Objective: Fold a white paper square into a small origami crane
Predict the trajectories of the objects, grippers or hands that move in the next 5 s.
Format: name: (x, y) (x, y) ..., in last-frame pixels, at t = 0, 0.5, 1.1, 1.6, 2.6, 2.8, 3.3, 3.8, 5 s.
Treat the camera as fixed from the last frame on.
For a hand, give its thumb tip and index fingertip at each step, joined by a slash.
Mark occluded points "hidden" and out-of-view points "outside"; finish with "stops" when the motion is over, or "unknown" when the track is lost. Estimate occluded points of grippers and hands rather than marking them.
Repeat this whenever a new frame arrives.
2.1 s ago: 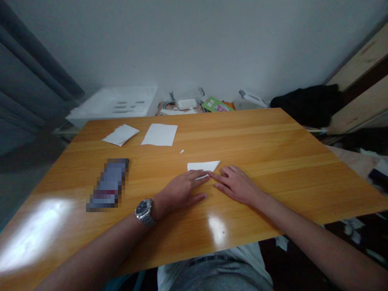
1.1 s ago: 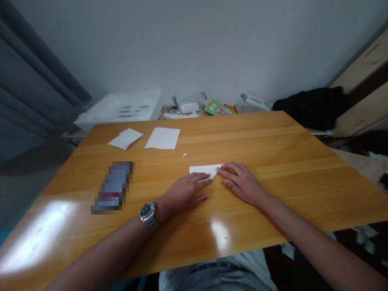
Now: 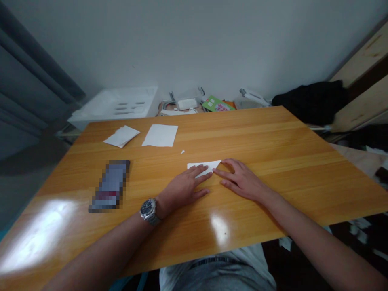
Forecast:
left hand: (209, 192)/(212, 174) (208, 192)/(212, 175) (208, 192)/(212, 175) (203, 196)/(212, 179) (204, 196)/(212, 177) (204, 196)/(212, 178) (202, 196)/(210, 181) (203, 188)/(209, 178) (196, 166)/(194, 166)
right hand: (223, 182)/(214, 171) (226, 172)/(219, 163) (223, 184)/(215, 170) (221, 187)/(213, 172) (226, 171)/(222, 162) (219, 170)/(214, 168) (220, 170)/(215, 169) (219, 172)/(215, 174) (210, 170)/(209, 165)

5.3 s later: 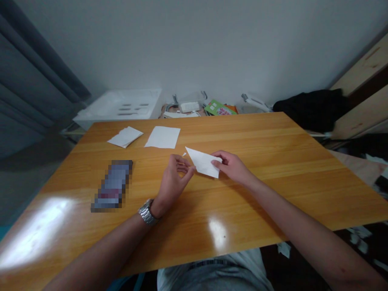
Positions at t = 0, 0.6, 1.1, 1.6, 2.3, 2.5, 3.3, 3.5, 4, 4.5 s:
folded white origami paper: (205, 163) (205, 169) (203, 171) (201, 169) (207, 173) stops
left hand: (193, 167)/(185, 162) (201, 182)/(201, 170) (200, 180)/(199, 172) (200, 177)/(199, 173) (205, 193)/(210, 181) (205, 193)/(211, 179) (203, 198)/(211, 185) stops
right hand: (213, 162)/(211, 159) (212, 169)/(209, 162) (213, 184)/(207, 175) (213, 181)/(210, 175) (215, 168)/(214, 169) (214, 169)/(213, 169) (213, 169)/(214, 169) (213, 170)/(214, 169) (213, 169)/(214, 169) (217, 170)/(218, 171)

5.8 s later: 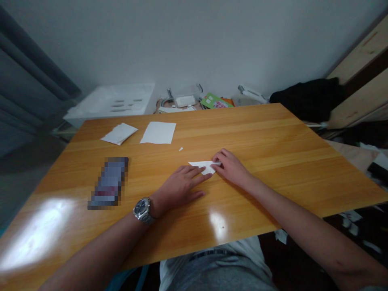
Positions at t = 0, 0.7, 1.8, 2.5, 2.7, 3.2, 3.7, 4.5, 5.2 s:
left hand: (204, 193)/(210, 175) (205, 193)/(210, 176) (208, 192)/(212, 176) (207, 192)/(213, 175) (207, 192)/(212, 175) (207, 192)/(212, 176) (204, 192)/(210, 178) (205, 191)/(209, 177) (200, 179)/(201, 166)
right hand: (213, 165)/(214, 164) (210, 164)/(214, 163) (223, 175)/(216, 164) (218, 183)/(211, 169) (220, 181)/(212, 169) (228, 172)/(223, 157) (221, 185)/(213, 172) (226, 173)/(220, 162) (219, 186)/(210, 180)

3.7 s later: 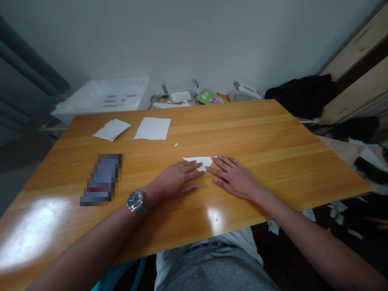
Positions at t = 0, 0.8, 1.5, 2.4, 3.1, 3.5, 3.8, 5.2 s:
folded white origami paper: (202, 162) (202, 161) (204, 163) (195, 162) (197, 164) (197, 163) (196, 161) (194, 156)
left hand: (198, 187)/(205, 173) (200, 186)/(203, 173) (194, 175)/(196, 162) (193, 175)/(194, 165) (193, 171)/(194, 165) (194, 170)/(192, 164) (190, 164)/(186, 164) (188, 165)/(191, 161)
right hand: (215, 180)/(207, 168) (220, 168)/(215, 158) (212, 181)/(204, 175) (204, 165)/(198, 163) (203, 169)/(199, 167) (203, 165)/(200, 165) (203, 163)/(199, 157) (199, 164)/(197, 164)

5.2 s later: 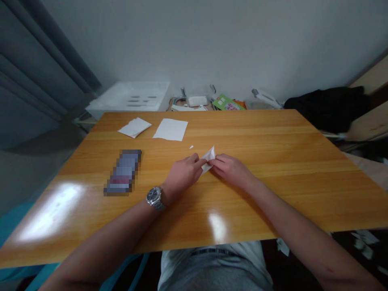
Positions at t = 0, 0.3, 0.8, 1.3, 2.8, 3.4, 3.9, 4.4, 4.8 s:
folded white origami paper: (209, 159) (207, 163) (208, 165) (208, 170) (209, 166) (210, 156) (212, 154) (215, 157) (212, 157)
left hand: (202, 167)/(205, 163) (203, 170)/(205, 165) (205, 173)/(207, 167) (204, 175)/(209, 167) (206, 175)/(205, 172) (208, 168)/(198, 144) (208, 166)/(205, 165) (207, 165)/(205, 163) (200, 157)/(199, 157)
right hand: (213, 167)/(211, 167) (213, 168)/(210, 168) (213, 170)/(211, 172) (214, 170)/(210, 169) (212, 174)/(209, 175) (211, 167)/(211, 162) (214, 161)/(219, 149) (216, 156)/(215, 154) (214, 160)/(214, 160)

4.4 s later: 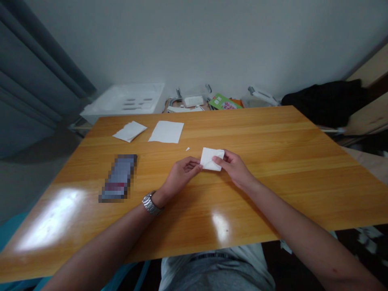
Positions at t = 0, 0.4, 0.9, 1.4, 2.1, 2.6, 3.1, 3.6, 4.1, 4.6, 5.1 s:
folded white origami paper: (212, 159) (208, 158) (204, 165) (204, 172) (203, 174) (205, 174) (205, 180) (205, 176) (204, 172) (203, 178) (206, 171)
left hand: (204, 168)/(202, 166) (196, 159)/(196, 160) (196, 160)/(195, 161) (199, 163)/(198, 164) (198, 162)/(197, 165) (201, 166)/(200, 168) (202, 169)/(202, 170) (202, 166)/(201, 168) (199, 160)/(199, 161) (202, 164)/(202, 168) (200, 165)/(201, 166)
right hand: (213, 158)/(212, 155) (211, 162)/(211, 162) (206, 169)/(204, 161) (206, 166)/(208, 167) (207, 166)/(207, 168) (208, 166)/(208, 169) (205, 170)/(205, 174) (209, 168)/(207, 171) (209, 164)/(207, 167) (206, 170)/(206, 174) (210, 164)/(210, 167)

